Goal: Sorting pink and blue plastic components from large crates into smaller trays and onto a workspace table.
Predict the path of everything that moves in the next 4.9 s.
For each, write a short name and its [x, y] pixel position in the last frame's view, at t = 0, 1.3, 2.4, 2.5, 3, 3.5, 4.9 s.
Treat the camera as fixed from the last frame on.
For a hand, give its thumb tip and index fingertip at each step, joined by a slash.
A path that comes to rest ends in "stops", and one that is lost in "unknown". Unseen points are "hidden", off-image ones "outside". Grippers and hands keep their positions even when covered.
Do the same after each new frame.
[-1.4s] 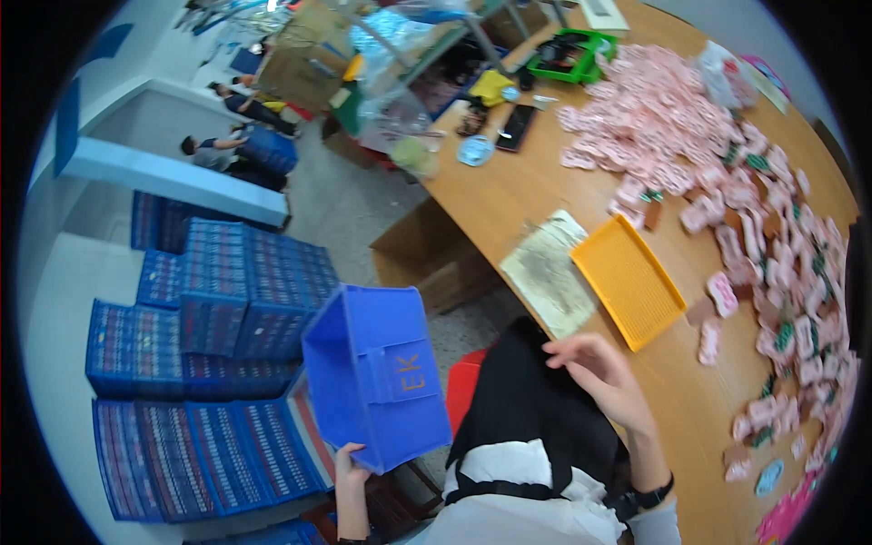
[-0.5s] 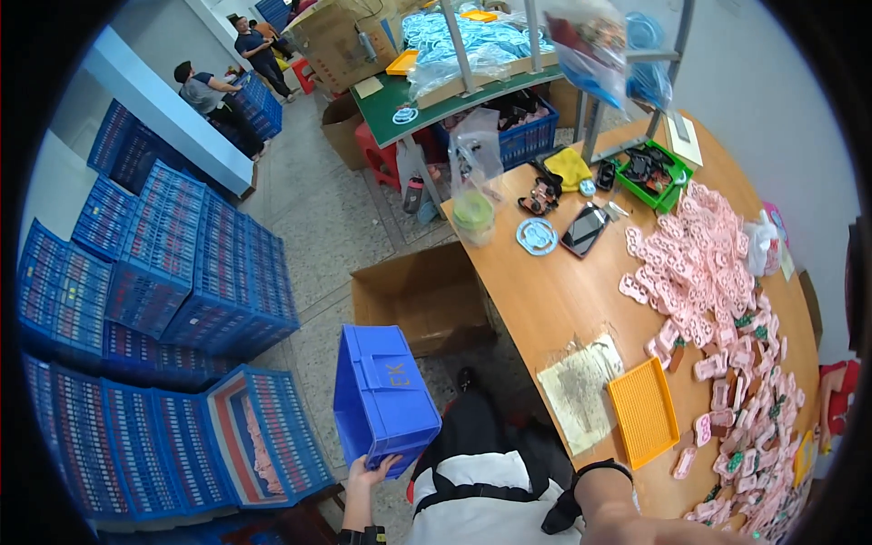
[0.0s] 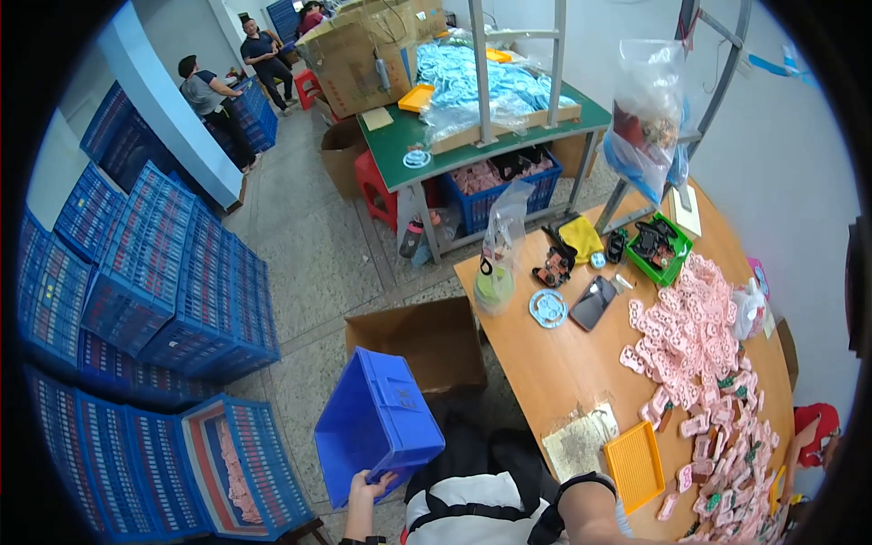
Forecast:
blue plastic bin: [377, 425] [368, 500] outside outside outside outside [406, 533]
left hand: [370, 471]/[386, 468] [397, 518]/[406, 505] [414, 531]/[416, 526] [414, 527]/[417, 524] [414, 527]/[417, 525] [422, 530]/[423, 526] [364, 539]/[373, 538]

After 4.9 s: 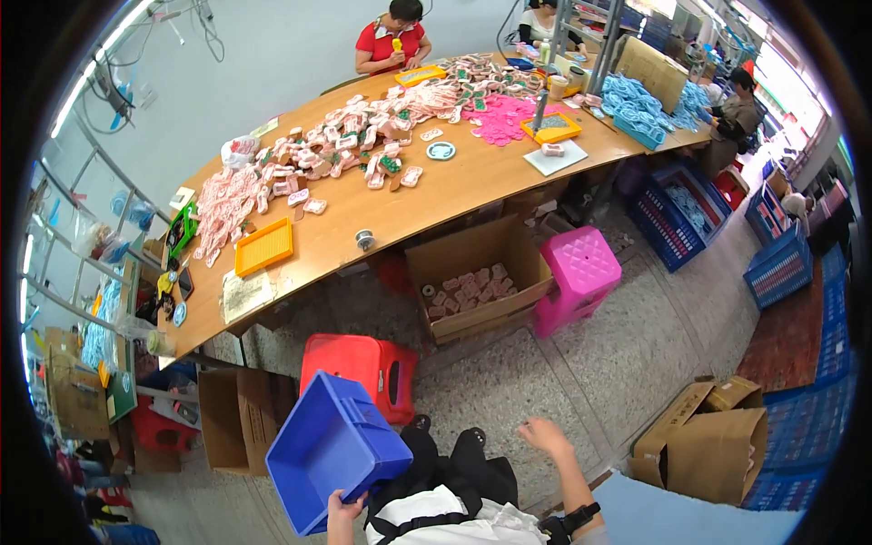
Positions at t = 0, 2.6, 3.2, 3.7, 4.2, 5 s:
blue plastic bin: [334, 450] outside hidden hidden hidden hidden
left hand: [343, 490]/[351, 483] outside outside [400, 521]/[388, 516] [397, 421]/[389, 415] [390, 376]/[392, 379]
right hand: [516, 431]/[523, 426] [405, 419]/[407, 407] [438, 459]/[434, 450] [537, 418]/[546, 423] [569, 406]/[569, 415] [547, 297]/[548, 299]

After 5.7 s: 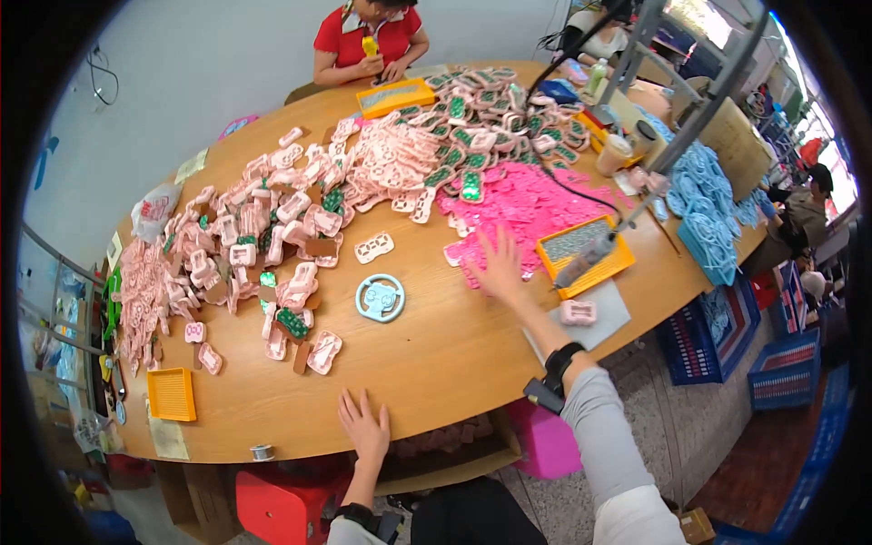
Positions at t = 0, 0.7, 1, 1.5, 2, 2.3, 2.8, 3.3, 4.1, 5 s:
bunch of bright pink button pieces: hidden [482, 283] [479, 301] [452, 309] [464, 294] [455, 303] [452, 308] [248, 364] [235, 365] [235, 365]
left hand: [383, 413]/[363, 395] [388, 403]/[360, 383] [495, 373]/[457, 334] [487, 363]/[441, 332] [470, 304]/[450, 285] [457, 299]/[448, 289] [440, 292]/[433, 275] [243, 352]/[243, 331] [220, 381]/[214, 369] [380, 414]/[380, 392]
right hand: [469, 264]/[484, 232] [467, 298]/[473, 281] [502, 221]/[511, 204] [472, 286]/[473, 273] [476, 293]/[484, 277] [457, 293]/[455, 279] [450, 286]/[445, 270] [244, 346]/[245, 328] [300, 349]/[302, 337] [495, 331]/[521, 328]

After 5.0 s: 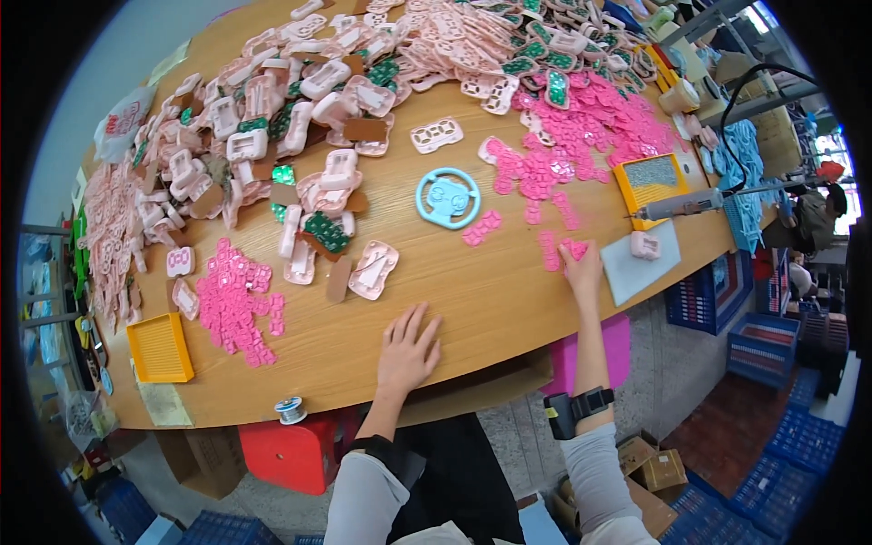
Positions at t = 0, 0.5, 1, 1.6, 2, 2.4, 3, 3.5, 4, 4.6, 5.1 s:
bunch of bright pink button pieces: [531, 177] [531, 177] [531, 177] [535, 170] [530, 229] [531, 241] [531, 241] [531, 241] [528, 239] [521, 224] [519, 234]
left hand: [436, 344]/[437, 318] [441, 343]/[442, 318] [440, 346]/[443, 319] [440, 349]/[442, 322] [437, 348]/[438, 322] [438, 349]/[440, 322] [435, 350]/[436, 324] [436, 351]/[438, 324] [474, 277]/[446, 251] [529, 220]/[518, 202] [522, 224]/[520, 208]
right hand: [557, 248]/[581, 249] [543, 246]/[570, 242] [500, 247]/[506, 217] [531, 170]/[548, 150] [519, 224]/[536, 199] [498, 176]/[517, 149] [504, 171]/[518, 158] [571, 181]/[580, 167] [554, 218]/[566, 198] [520, 224]/[527, 209] [528, 231]/[525, 222]

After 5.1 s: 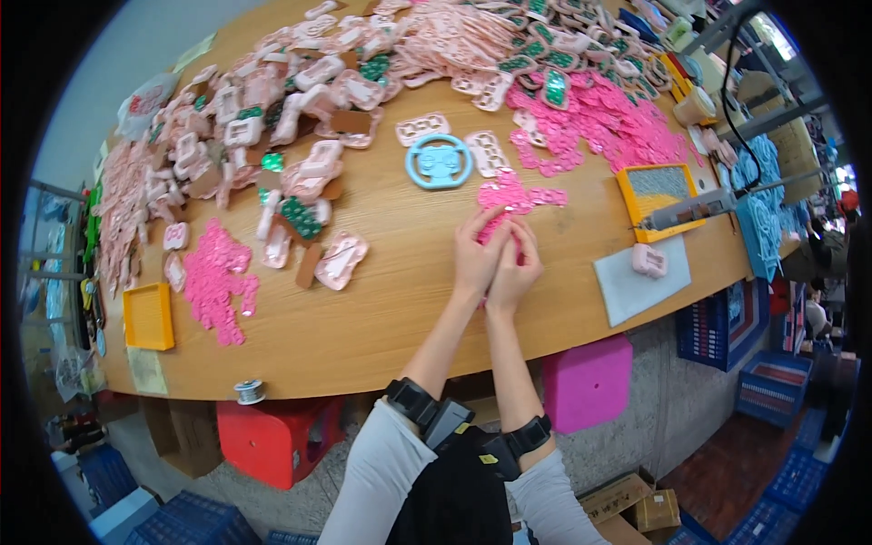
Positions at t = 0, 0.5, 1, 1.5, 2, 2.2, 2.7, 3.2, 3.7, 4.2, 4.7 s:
bunch of bright pink button pieces: [501, 237] [241, 252] [228, 273] stops
small bunch of bright pink button pieces: [515, 195] [515, 195] [515, 195] [515, 195] [511, 201] [509, 200] [443, 208] [156, 316] hidden hidden hidden
left hand: [504, 225]/[503, 209] [232, 250]/[232, 229] [201, 284]/[194, 270] [209, 339]/[196, 333] [210, 339]/[196, 332] [210, 338]/[195, 333] [219, 333]/[201, 330] [218, 336]/[207, 329] [224, 460]/[220, 441] [162, 419]/[185, 409] [212, 501]/[201, 477]
right hand: [508, 233]/[506, 223] [237, 257]/[235, 247] [358, 251]/[386, 233] [519, 235]/[535, 216] [518, 221]/[545, 197] [522, 214]/[544, 201] [466, 197]/[476, 181] [177, 297]/[177, 281] [206, 430]/[205, 437] [173, 484]/[158, 468] [216, 450]/[183, 445]

